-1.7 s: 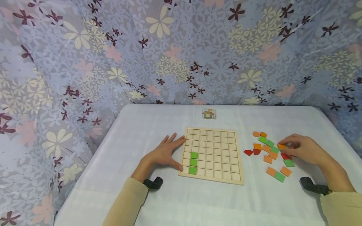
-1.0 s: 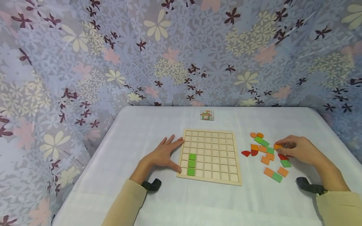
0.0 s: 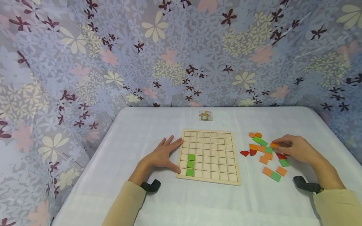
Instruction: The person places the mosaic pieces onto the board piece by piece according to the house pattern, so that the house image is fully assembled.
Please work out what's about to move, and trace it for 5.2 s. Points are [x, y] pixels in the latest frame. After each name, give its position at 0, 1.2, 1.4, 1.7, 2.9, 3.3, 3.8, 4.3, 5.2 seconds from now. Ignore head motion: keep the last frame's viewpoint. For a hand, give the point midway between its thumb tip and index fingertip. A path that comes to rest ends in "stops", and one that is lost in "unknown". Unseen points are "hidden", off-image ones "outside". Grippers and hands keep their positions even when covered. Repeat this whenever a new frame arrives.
orange square tile: [274, 146] [272, 145] [270, 145] [266, 145] [243, 152] [233, 156] [226, 155] [222, 157] [212, 161]
right hand: [274, 145] [273, 145] [271, 144] [267, 145] [245, 152] [236, 155] [229, 156] [224, 157] [215, 161]

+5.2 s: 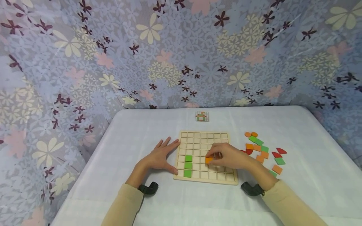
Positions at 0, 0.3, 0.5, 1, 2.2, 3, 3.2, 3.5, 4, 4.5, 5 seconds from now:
orange square tile: [209, 161] [207, 161] [205, 162] [202, 166] [195, 174] stops
right hand: [211, 160] [209, 161] [207, 163] [204, 167] [198, 175] [204, 169] [207, 168] [215, 163] [231, 153] [244, 146] [251, 145]

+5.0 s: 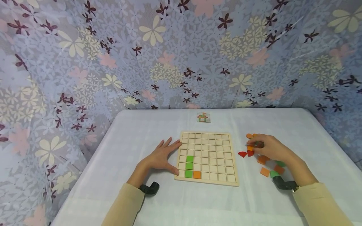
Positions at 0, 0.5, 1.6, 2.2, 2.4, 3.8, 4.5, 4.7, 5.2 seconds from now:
orange square tile: [251, 148] [251, 147] [251, 146] [249, 146] [248, 147] [234, 154] [227, 159] [225, 161] [220, 165]
right hand: [253, 147] [255, 146] [253, 145] [252, 146] [251, 146] [236, 153] [229, 159] [226, 161] [223, 164]

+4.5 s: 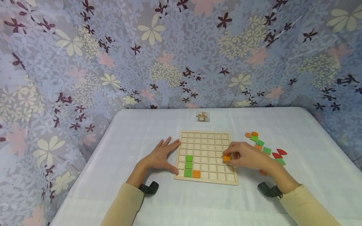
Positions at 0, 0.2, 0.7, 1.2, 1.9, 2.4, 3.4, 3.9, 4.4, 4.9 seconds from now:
orange square tile: [227, 159] [224, 161] [220, 164] [215, 168] [209, 173] [206, 174] stops
right hand: [228, 158] [226, 160] [223, 163] [217, 168] [211, 173] [208, 174] [209, 175] [214, 168] [224, 157] [234, 150]

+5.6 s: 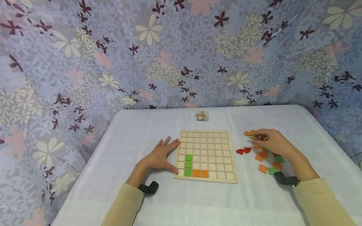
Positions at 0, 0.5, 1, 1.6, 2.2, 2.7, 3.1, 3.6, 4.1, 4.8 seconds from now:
green square tile: [259, 141] [259, 141] [259, 141] [260, 143] [255, 143] [247, 145] [241, 148] [236, 150] [231, 153] [225, 159]
right hand: [253, 138] [263, 139] [262, 141] [260, 142] [257, 143] [250, 144] [243, 147] [238, 149] [233, 153] [226, 159]

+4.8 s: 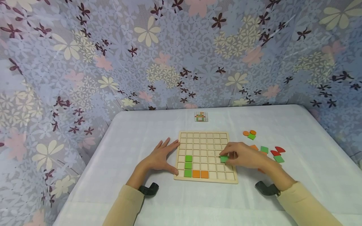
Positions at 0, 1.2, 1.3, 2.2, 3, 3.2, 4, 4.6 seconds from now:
green square tile: [224, 159] [216, 169] [215, 170] [213, 174] stops
right hand: [226, 159] [218, 170] [218, 171] [215, 175] [216, 173] [216, 173] [229, 154] [245, 146]

